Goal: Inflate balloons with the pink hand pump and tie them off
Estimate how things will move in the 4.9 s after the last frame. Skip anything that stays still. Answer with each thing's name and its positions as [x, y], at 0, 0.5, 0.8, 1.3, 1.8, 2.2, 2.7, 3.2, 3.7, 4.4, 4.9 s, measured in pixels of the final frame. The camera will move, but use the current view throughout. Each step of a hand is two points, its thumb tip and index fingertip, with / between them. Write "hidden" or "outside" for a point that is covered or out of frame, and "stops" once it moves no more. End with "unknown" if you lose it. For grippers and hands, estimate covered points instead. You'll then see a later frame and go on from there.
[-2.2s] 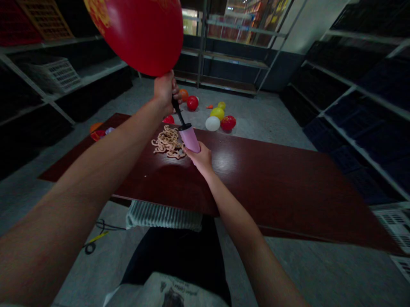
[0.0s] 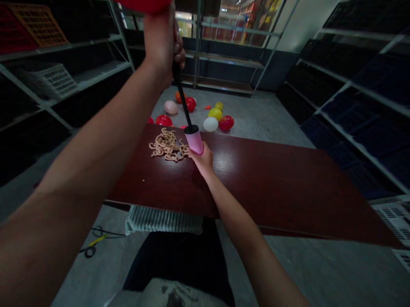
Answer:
red balloon with gold print: [146, 5] [195, 47] [188, 38] [90, 78] [53, 60] [128, 91] [102, 113] [80, 123] [91, 116] [92, 123] [74, 126]
pink hand pump: [194, 139] [204, 139] [199, 138] [186, 143] [200, 140] [200, 141] [187, 148] [200, 144] [191, 147] [189, 147] [205, 144]
left hand: [167, 2]/[171, 27] [212, 88]/[209, 100] [199, 91]/[197, 101] [150, 101]/[150, 110] [122, 77]/[135, 94] [168, 105]/[175, 117] [152, 120]/[158, 131] [123, 117]/[128, 126] [136, 117]/[145, 131] [143, 122]/[150, 134] [129, 117]/[136, 131]

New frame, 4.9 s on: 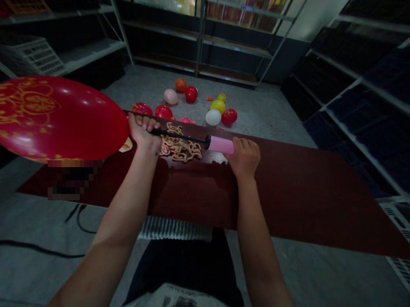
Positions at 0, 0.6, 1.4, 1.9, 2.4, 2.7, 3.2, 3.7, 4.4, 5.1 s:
red balloon with gold print: [61, 119] [82, 117] [60, 119] [75, 126] [85, 118] [84, 122] [58, 120] [79, 109] [62, 125] [68, 130]
pink hand pump: [218, 144] [197, 148] [215, 144] [211, 145] [198, 147] [200, 146] [219, 144] [202, 148] [205, 144] [218, 146]
left hand: [131, 109]/[139, 126] [152, 113]/[161, 133] [130, 112]/[136, 124] [136, 113]/[146, 128] [152, 118]/[160, 134] [148, 119]/[156, 131] [132, 114]/[139, 126] [145, 115]/[156, 134] [134, 114]/[146, 128] [129, 114]/[143, 128]
right hand: [227, 149]/[232, 140] [202, 155]/[211, 151] [224, 149]/[229, 139] [220, 150]/[225, 141] [203, 152]/[211, 145] [210, 151]/[214, 140] [228, 148]/[233, 140] [209, 151]/[215, 145] [217, 149]/[219, 137] [228, 150]/[230, 142]

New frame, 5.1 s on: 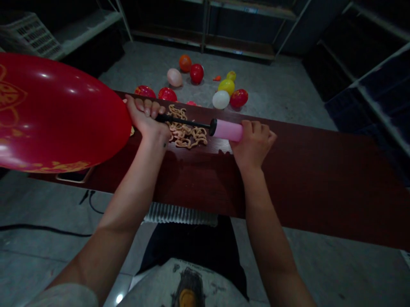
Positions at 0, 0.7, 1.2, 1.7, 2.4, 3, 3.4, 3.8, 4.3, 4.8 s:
red balloon with gold print: [58, 113] [69, 88] [54, 94] [60, 107] [69, 82] [51, 100] [63, 110] [84, 105] [62, 100] [56, 106]
pink hand pump: [225, 130] [203, 130] [223, 128] [226, 130] [201, 131] [223, 129] [221, 130] [204, 133] [210, 131] [225, 131]
left hand: [124, 95]/[140, 110] [131, 87]/[156, 112] [119, 92]/[138, 105] [125, 94]/[136, 110] [138, 86]/[159, 114] [117, 99]/[134, 108] [120, 96]/[138, 110] [140, 93]/[162, 119] [137, 98]/[149, 116] [125, 99]/[135, 112]
right hand: [237, 135]/[240, 125] [214, 137]/[218, 125] [238, 132]/[240, 120] [238, 135]/[240, 125] [214, 137]/[217, 127] [239, 134]/[240, 123] [235, 136]/[236, 125] [214, 140]/[218, 132] [224, 136]/[226, 126] [238, 136]/[241, 127]

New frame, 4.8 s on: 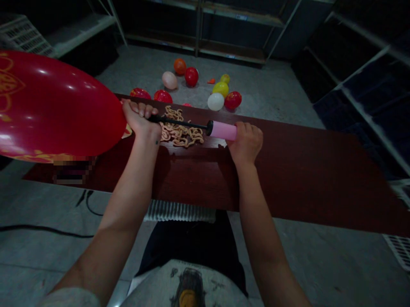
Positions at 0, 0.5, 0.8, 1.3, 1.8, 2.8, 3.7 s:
red balloon with gold print: [55, 107] [87, 92] [80, 98] [56, 104] [45, 109] [51, 95] [44, 107]
pink hand pump: [220, 130] [201, 134] [198, 133] [207, 129] [223, 130] [200, 132] [207, 135]
left hand: [123, 100]/[133, 112] [144, 99]/[155, 119] [146, 101]/[157, 119] [137, 102]/[148, 116] [128, 100]/[138, 115] [140, 93]/[155, 118] [131, 98]/[145, 116]
right hand: [232, 134]/[235, 126] [213, 139]/[217, 132] [210, 138]/[212, 131] [222, 134]/[221, 125] [234, 134]/[236, 125] [210, 138]/[214, 130] [217, 139]/[219, 131]

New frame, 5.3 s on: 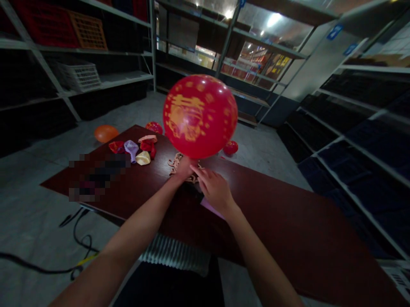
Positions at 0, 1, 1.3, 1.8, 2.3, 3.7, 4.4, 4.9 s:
red balloon with gold print: [200, 117] [206, 140] [214, 141] [233, 142] [229, 137] [231, 140] [237, 139] [234, 120]
left hand: [200, 158]/[200, 163] [210, 175]/[208, 176] [215, 175]/[212, 175] [202, 164]/[201, 165] [200, 167]/[199, 166] [210, 162]/[206, 163] [241, 160]/[244, 159] [239, 150]/[243, 145]
right hand: [199, 180]/[190, 167] [212, 172]/[208, 173] [217, 169]/[211, 169] [226, 163]/[224, 163] [227, 162]/[226, 161] [227, 161]/[224, 161] [231, 161]/[228, 162] [231, 150]/[229, 151]

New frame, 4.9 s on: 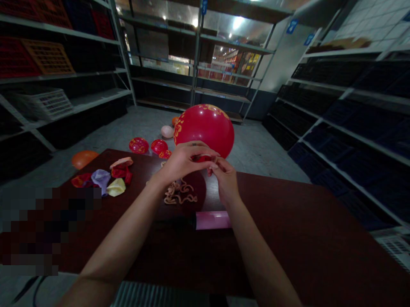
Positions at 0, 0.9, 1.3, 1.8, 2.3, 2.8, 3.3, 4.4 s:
red balloon with gold print: [204, 131] [192, 133] [200, 132] [212, 118] [218, 119] [211, 121] [192, 116] [213, 130]
beige balloon tie: hidden hidden hidden [200, 146] [201, 157] [205, 148] hidden [204, 142]
left hand: [215, 163]/[219, 157] [204, 153]/[207, 150] [202, 148]/[205, 146] [198, 135]/[197, 140] [208, 143]/[207, 144] [205, 139]/[204, 146] [221, 169]/[229, 171] [202, 141]/[198, 145]
right hand: [209, 164]/[208, 164] [202, 154]/[201, 156] [201, 151]/[201, 136] [205, 153]/[201, 160] [198, 158]/[197, 153] [205, 152]/[201, 159] [218, 151]/[219, 157] [209, 157]/[208, 149]

